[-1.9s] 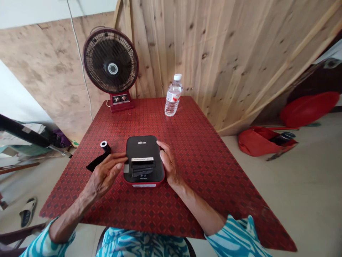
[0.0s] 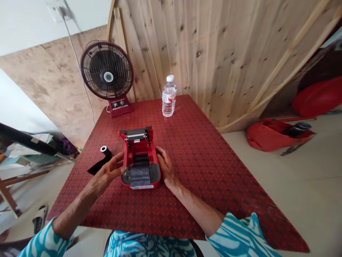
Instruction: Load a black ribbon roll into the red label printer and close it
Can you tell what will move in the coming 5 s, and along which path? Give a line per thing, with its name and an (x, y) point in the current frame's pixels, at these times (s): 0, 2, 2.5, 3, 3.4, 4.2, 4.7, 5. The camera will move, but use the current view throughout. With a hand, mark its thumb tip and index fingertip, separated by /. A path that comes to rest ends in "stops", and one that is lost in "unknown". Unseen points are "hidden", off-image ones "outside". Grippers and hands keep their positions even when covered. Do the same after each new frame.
black ribbon roll with white core: (105, 152) (105, 152) (105, 152) (105, 152) (105, 152) (106, 151) (107, 150) (96, 146)
black ribbon roll with white core: (141, 161) (109, 149) (115, 134) (116, 139) stops
left hand: (125, 167)/(127, 151) (109, 149)/(111, 147) (116, 138)/(115, 132) (116, 139)/(113, 137) (115, 141)/(116, 138) (107, 152)/(107, 144) (109, 154)/(109, 150) (98, 146)/(100, 144)

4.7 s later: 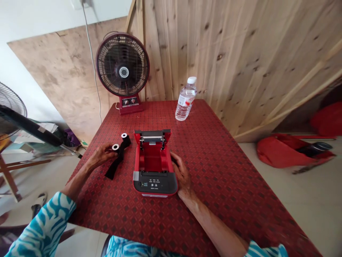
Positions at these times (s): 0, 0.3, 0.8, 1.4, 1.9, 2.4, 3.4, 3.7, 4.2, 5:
red and black label printer: (154, 166) (155, 166) (152, 161) (150, 161) (150, 163) (153, 164) (153, 166) (152, 171) (153, 171) (153, 168)
black ribbon roll with white core: (117, 150) (107, 145) (151, 165) (157, 165) (153, 162) (156, 164) (151, 166) (151, 165) hidden hidden
left hand: (118, 153)/(117, 149) (108, 145)/(109, 142) (152, 171)/(155, 159) (153, 167)/(161, 162) (150, 163)/(155, 160) (143, 185)/(148, 172) (144, 197)/(151, 196) (144, 199)/(150, 196) (143, 198)/(142, 168) (134, 173)/(133, 158)
right hand: (172, 160)/(167, 152) (171, 160)/(167, 152) (171, 161)/(166, 152) (171, 161)/(166, 151) (171, 161)/(167, 152) (172, 160)/(167, 152) (183, 139)/(178, 130) (174, 142)/(162, 144) (176, 172)/(166, 172) (182, 168)/(174, 159)

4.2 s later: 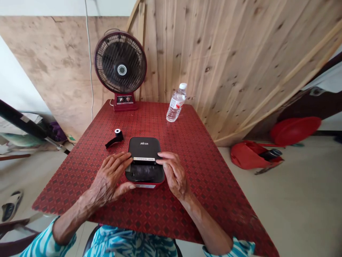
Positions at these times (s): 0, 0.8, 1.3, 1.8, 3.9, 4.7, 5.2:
black ribbon roll with white core: hidden hidden hidden (144, 158) (143, 157) (100, 117) (111, 123)
left hand: (135, 186)/(135, 160) (127, 164)/(126, 151) (127, 166)/(131, 150) (128, 166)/(131, 150) (143, 158)/(149, 157) (103, 117)/(98, 111) (111, 123)/(108, 119)
right hand: (165, 163)/(156, 163) (169, 162)/(163, 154) (167, 161)/(160, 156) (165, 162)/(158, 156) stops

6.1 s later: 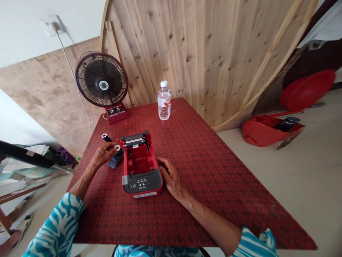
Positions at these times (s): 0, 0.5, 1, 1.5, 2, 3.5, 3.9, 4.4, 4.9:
black ribbon roll with white core: (117, 150) (120, 146) (107, 158) (138, 168) (142, 163) (142, 164) (140, 165) (137, 168) (137, 168)
left hand: (117, 148)/(117, 146) (125, 147)/(123, 146) (102, 155)/(111, 151) (136, 174)/(140, 165) (139, 165)/(145, 162) (139, 194)/(147, 192) (141, 195)/(147, 191) (134, 196)/(144, 194) (134, 196)/(145, 193)
right hand: (161, 166)/(154, 159) (161, 166)/(154, 160) (161, 166)/(155, 160) (160, 166)/(154, 160) (161, 166)/(154, 159) (160, 167)/(154, 159) (161, 166)/(155, 159) (159, 164)/(150, 161) (151, 164)/(145, 164)

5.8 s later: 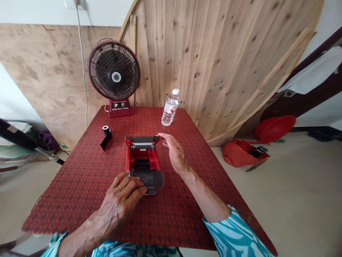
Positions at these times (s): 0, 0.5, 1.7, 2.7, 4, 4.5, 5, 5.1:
black ribbon roll with white core: (142, 164) hidden hidden (159, 160) (149, 160) (126, 158) (99, 170) (101, 166)
left hand: (139, 193)/(147, 191) (140, 194)/(141, 180) (128, 172)/(128, 158) (135, 164)/(139, 158) (141, 161)/(146, 159) (114, 161)/(111, 151) (95, 165)/(93, 158) (94, 160)/(94, 155)
right hand: (167, 139)/(157, 138) (158, 160)/(154, 150) (161, 166)/(156, 159) stops

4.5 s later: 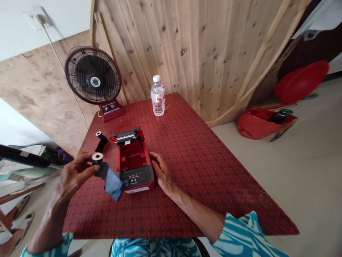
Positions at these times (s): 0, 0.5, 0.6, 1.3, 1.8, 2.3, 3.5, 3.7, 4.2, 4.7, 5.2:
black ribbon roll with white core: (100, 136) (100, 136) (100, 136) (100, 136) (100, 136) (100, 136) (100, 170) (104, 166) (98, 148) (111, 168) (112, 174)
black ribbon roll with white core: (99, 163) (83, 179) (86, 174) (105, 162) (108, 146) stops
left hand: (100, 167)/(99, 157) (86, 173)/(88, 167) (86, 169)/(89, 163) (108, 164)/(106, 157) (110, 148)/(110, 143) (93, 141)/(91, 135) (101, 176)/(104, 162) (107, 171)/(107, 159) (104, 152)/(99, 141) (114, 173)/(114, 163) (113, 179)/(115, 167)

